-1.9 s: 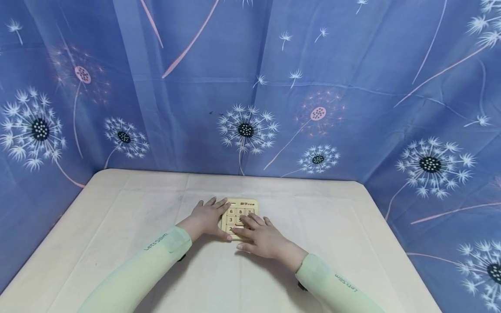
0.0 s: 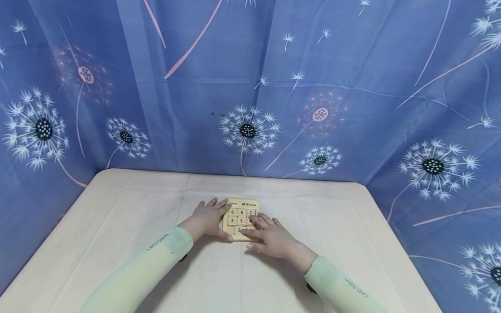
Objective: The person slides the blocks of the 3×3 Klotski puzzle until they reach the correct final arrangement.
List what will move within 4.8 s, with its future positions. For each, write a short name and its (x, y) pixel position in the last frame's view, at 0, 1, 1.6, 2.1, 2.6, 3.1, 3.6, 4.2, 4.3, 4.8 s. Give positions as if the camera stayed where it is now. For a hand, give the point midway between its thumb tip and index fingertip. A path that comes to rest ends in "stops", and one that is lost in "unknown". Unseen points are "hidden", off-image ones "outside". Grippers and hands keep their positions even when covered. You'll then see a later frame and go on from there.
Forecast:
right hand: (246, 239) (249, 239) (249, 237) (244, 232) (240, 231) stops

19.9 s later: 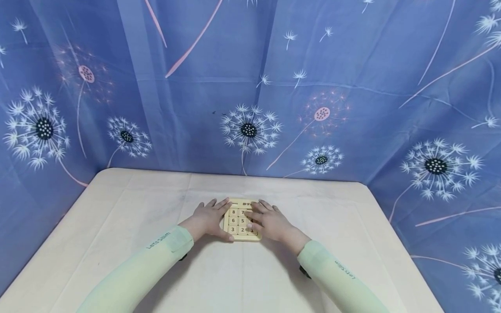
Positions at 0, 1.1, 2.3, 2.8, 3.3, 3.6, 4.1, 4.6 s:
right hand: (248, 219) (260, 227) (257, 226) unknown

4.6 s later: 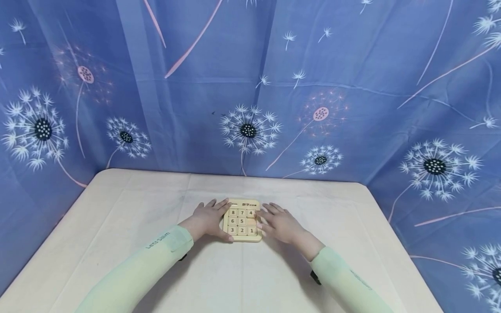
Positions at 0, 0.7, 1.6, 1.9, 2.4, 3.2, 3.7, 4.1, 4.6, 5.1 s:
right hand: (260, 219) (261, 232) (258, 240) (258, 240) (257, 239) (257, 233) (257, 233) unknown

